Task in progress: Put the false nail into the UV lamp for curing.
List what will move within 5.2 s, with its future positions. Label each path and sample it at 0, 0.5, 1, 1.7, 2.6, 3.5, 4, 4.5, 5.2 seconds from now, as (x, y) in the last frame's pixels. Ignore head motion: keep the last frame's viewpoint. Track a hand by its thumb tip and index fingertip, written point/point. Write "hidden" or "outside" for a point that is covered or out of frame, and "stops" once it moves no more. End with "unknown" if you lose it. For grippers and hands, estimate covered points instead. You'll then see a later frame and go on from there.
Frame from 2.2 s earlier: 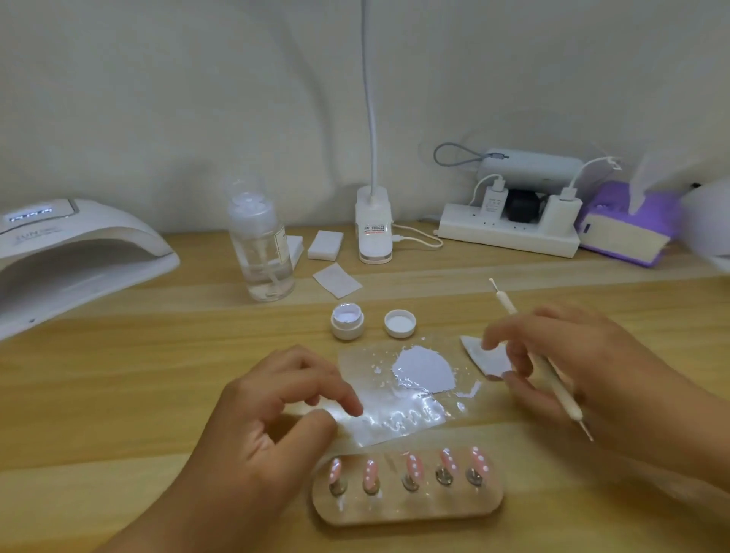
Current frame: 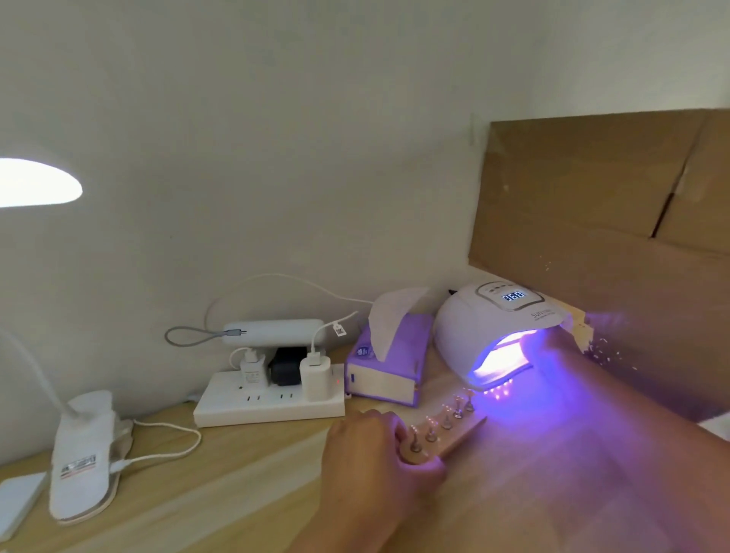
wooden stand with pink false nails: hidden (431, 428) (431, 431) (431, 430) (429, 431) (431, 436) (433, 429) (551, 381) (510, 350)
wooden stand with false nails: hidden hidden hidden (518, 371) (560, 390) (571, 354) (577, 349) (577, 349) hidden

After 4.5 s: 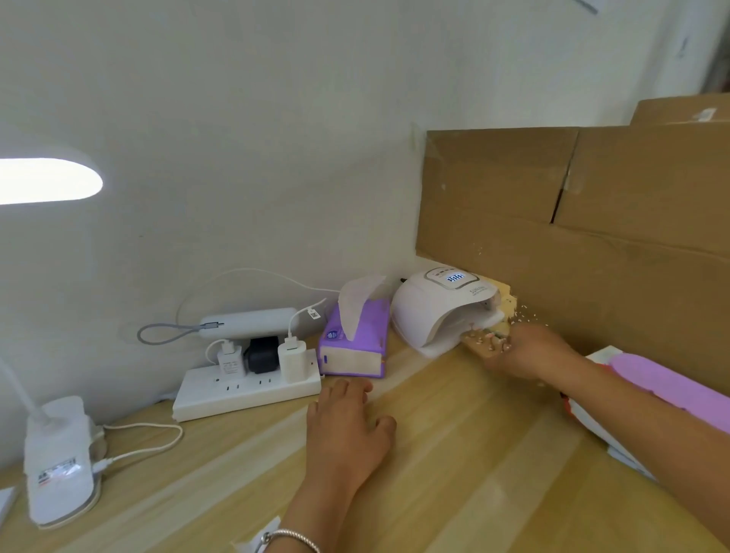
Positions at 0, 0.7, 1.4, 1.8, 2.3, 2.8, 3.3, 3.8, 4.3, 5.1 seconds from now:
wooden stand with pink false nails: (488, 341) (455, 323) (455, 323) (455, 323) (455, 323) hidden hidden hidden hidden hidden
left hand: (387, 408)/(374, 375) (386, 411)/(380, 383) (387, 411)/(382, 379) (386, 408)/(381, 379) (379, 406)/(381, 390) outside outside outside outside outside
right hand: (480, 354)/(506, 360) (509, 304)/(500, 290) (461, 284)/(439, 266) (467, 284)/(451, 259) (471, 301)/(461, 290) (299, 485)/(360, 518) outside outside outside outside

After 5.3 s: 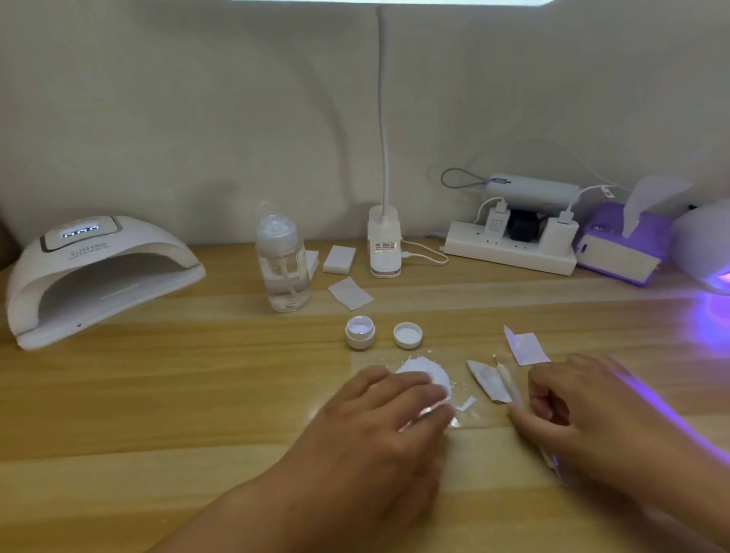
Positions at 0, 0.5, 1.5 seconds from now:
white dotting pen: (527, 416) (563, 438) (548, 424)
left hand: (430, 470)/(444, 429) (502, 451)/(484, 411) (522, 455)/(497, 435)
right hand: (509, 411)/(556, 419) (536, 429)/(584, 432) (523, 410)/(559, 409)

